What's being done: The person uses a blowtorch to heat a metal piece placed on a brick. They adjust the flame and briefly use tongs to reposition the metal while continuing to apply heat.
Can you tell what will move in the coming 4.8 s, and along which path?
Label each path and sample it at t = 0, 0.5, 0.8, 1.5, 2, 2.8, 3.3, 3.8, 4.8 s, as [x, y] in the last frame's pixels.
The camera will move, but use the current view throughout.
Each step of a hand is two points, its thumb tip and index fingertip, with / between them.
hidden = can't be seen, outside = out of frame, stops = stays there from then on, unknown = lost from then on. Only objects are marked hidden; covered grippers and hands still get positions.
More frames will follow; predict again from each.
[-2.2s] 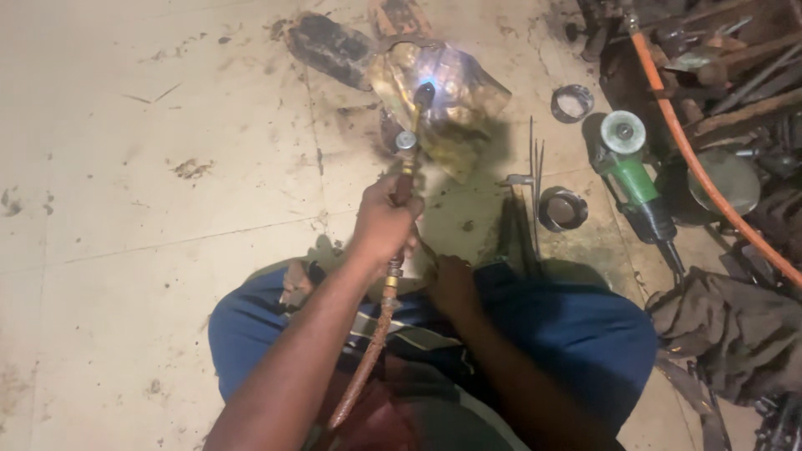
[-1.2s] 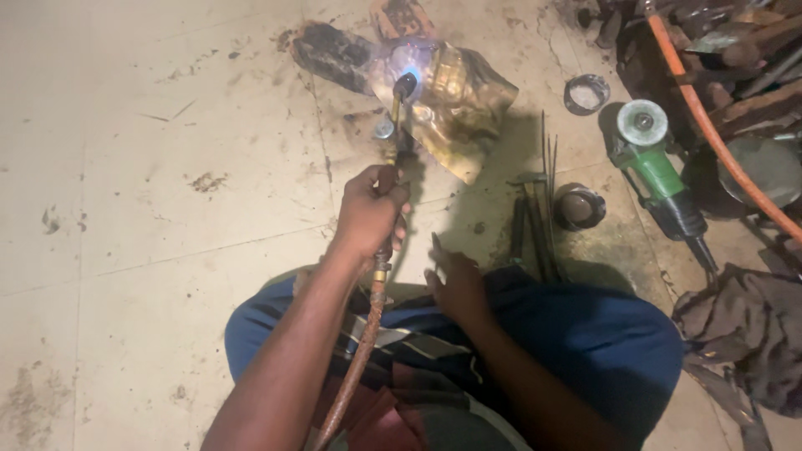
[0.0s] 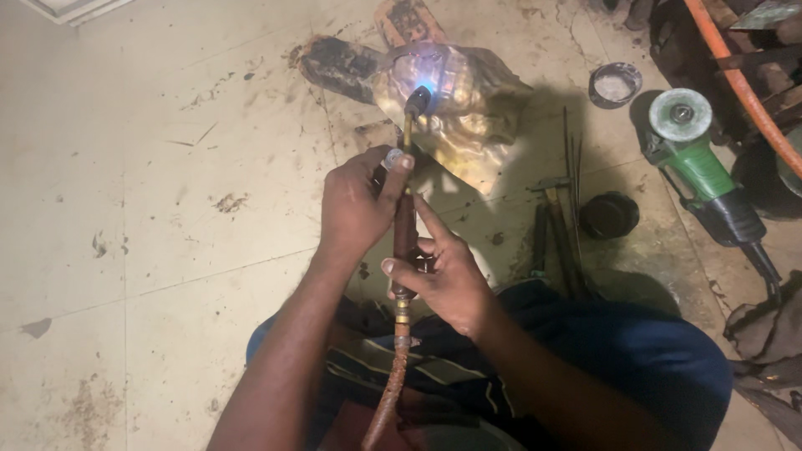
brass blowtorch with brown handle and hose: [406, 197] [429, 192] [424, 194] [424, 208] [427, 207] [428, 206] [428, 207] stops
left hand: [409, 157]/[396, 149] [369, 332]/[350, 310] [399, 354]/[401, 354] [416, 359]/[416, 353] [414, 349]/[410, 343] [383, 356]/[380, 341] [381, 348]/[365, 341] [382, 361]/[371, 354] [369, 332]/[340, 341]
right hand: [388, 269]/[416, 197] [410, 262]/[439, 194] [408, 269]/[437, 197] [403, 280]/[434, 207] [405, 278]/[437, 207] [407, 280]/[438, 206] [406, 281]/[436, 208] stops

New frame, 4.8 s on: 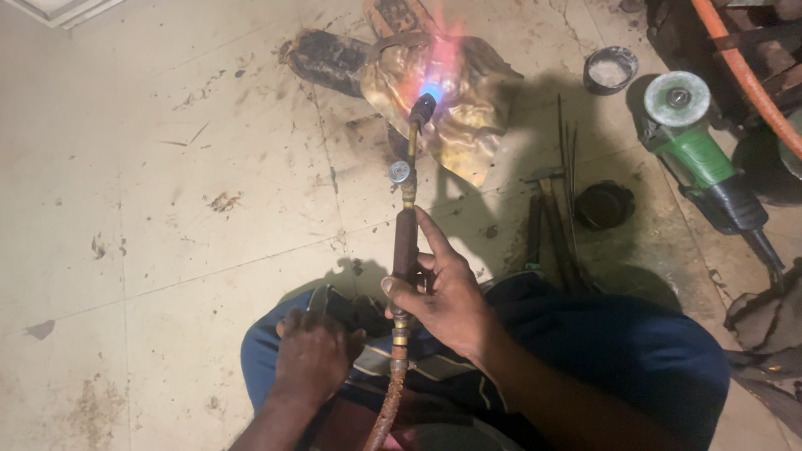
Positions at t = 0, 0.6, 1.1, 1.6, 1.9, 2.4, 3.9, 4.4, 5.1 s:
brass blowtorch with brown handle and hose: [407, 210] [406, 211] [405, 212] [407, 212] [406, 210] [405, 214] [403, 216] [397, 220] [391, 224]
left hand: [363, 332]/[335, 341] [367, 353]/[361, 339] [387, 364]/[394, 356] [450, 352]/[454, 337] [428, 355]/[426, 331] [419, 349]/[414, 334] [450, 348]/[452, 336] [410, 364]/[407, 354] [381, 369]/[362, 338]
right hand: [385, 285]/[417, 210] [385, 288]/[416, 214] [386, 287]/[416, 213] [386, 289]/[417, 211] [386, 292]/[417, 212] [384, 291]/[415, 216] [383, 296]/[413, 216] [381, 302]/[406, 222] [382, 303]/[401, 222]

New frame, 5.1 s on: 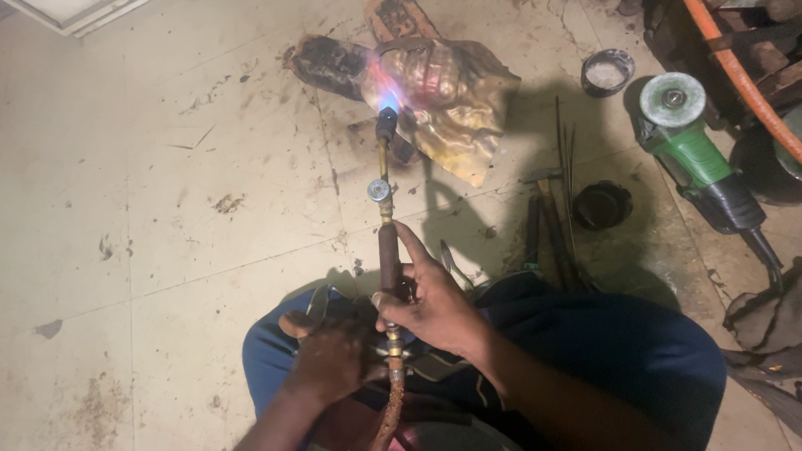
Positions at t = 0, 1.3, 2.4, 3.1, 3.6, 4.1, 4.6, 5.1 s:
brass blowtorch with brown handle and hose: [387, 225] [388, 223] [389, 222] [389, 223] [402, 235] [405, 242] [396, 246] [393, 245]
left hand: [379, 368]/[361, 337] [338, 341]/[303, 337] [274, 292]/[289, 320] [276, 308]/[292, 331] [314, 328]/[317, 318] [307, 325]/[313, 318] [290, 291]/[301, 316] [286, 284]/[304, 311]
right hand: [377, 304]/[397, 224] [377, 301]/[392, 222] [378, 300]/[397, 220] [376, 299]/[396, 221] [388, 309]/[412, 234] [392, 319]/[412, 243] [386, 325]/[406, 246] [381, 321]/[405, 243]

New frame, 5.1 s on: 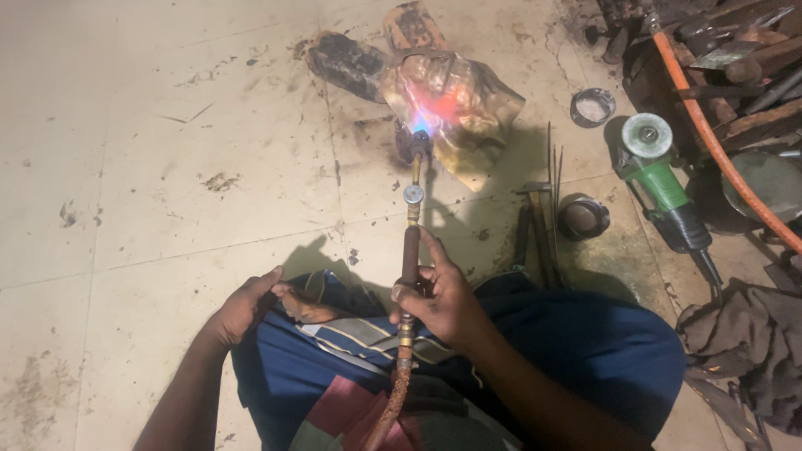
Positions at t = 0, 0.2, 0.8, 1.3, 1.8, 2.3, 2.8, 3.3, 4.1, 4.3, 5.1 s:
brass blowtorch with brown handle and hose: [412, 228] [411, 225] [395, 181] [391, 164] [394, 162] [389, 164] [390, 162] [395, 163] [400, 176] stops
right hand: [398, 296]/[420, 229] [397, 294]/[420, 227] [387, 242]/[404, 182] [378, 224]/[403, 164] [378, 220]/[399, 161] [375, 221]/[399, 162] [374, 218]/[390, 163] [381, 222]/[392, 163] [384, 235]/[410, 174] stops

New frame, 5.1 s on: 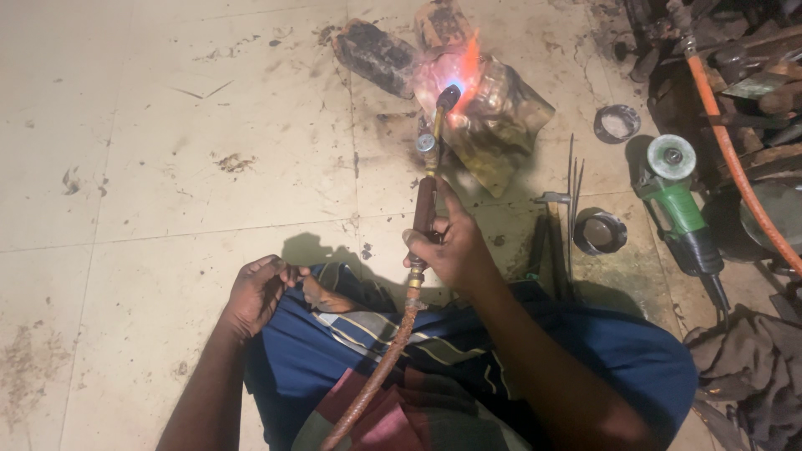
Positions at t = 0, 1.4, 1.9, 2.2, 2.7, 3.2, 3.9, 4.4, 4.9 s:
brass blowtorch with brown handle and hose: [429, 178] [422, 161] [429, 168] [468, 183] [462, 207] stops
left hand: [283, 262]/[285, 277] [280, 264]/[282, 278] [279, 263]/[281, 278] [279, 263]/[281, 278] [278, 255]/[282, 272] [315, 273]/[306, 257] [358, 332]/[343, 296] [337, 313]/[321, 303] [334, 324]/[324, 296]
right hand: [407, 237]/[438, 180] [405, 220]/[420, 162] [414, 227]/[434, 171] [453, 247]/[476, 184] [445, 271]/[467, 207] stops

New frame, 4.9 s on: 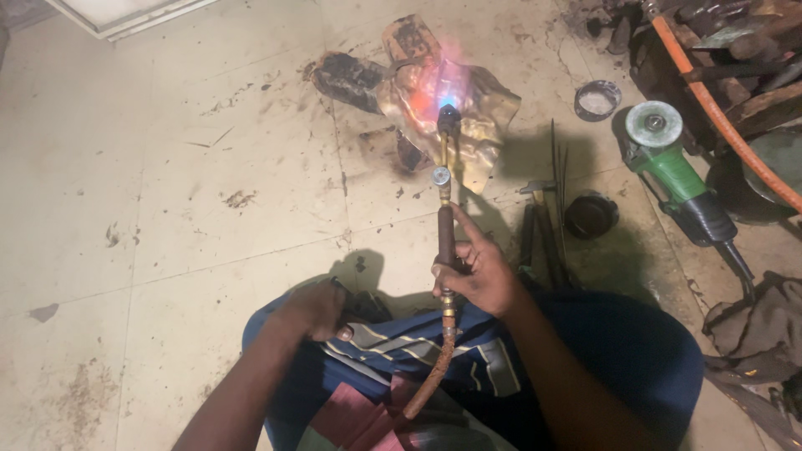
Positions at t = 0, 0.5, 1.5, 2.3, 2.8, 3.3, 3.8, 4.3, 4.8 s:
brass blowtorch with brown handle and hose: [445, 208] [445, 204] [443, 204] [444, 200] [443, 200] [444, 199] [443, 201] [449, 207] [454, 226]
left hand: [345, 338]/[335, 312] [345, 338]/[337, 311] [344, 340]/[328, 296] [343, 327]/[321, 293] [343, 338]/[329, 291] [342, 334]/[333, 300] [340, 335]/[342, 309] [343, 334]/[339, 304] [343, 343]/[337, 302]
right hand: [436, 273]/[453, 206] [437, 273]/[456, 202] [435, 273]/[450, 201] [435, 269]/[454, 198] [434, 268]/[452, 198] [434, 267]/[454, 197] [436, 270]/[453, 199] [439, 276]/[459, 208] [438, 291]/[464, 225]

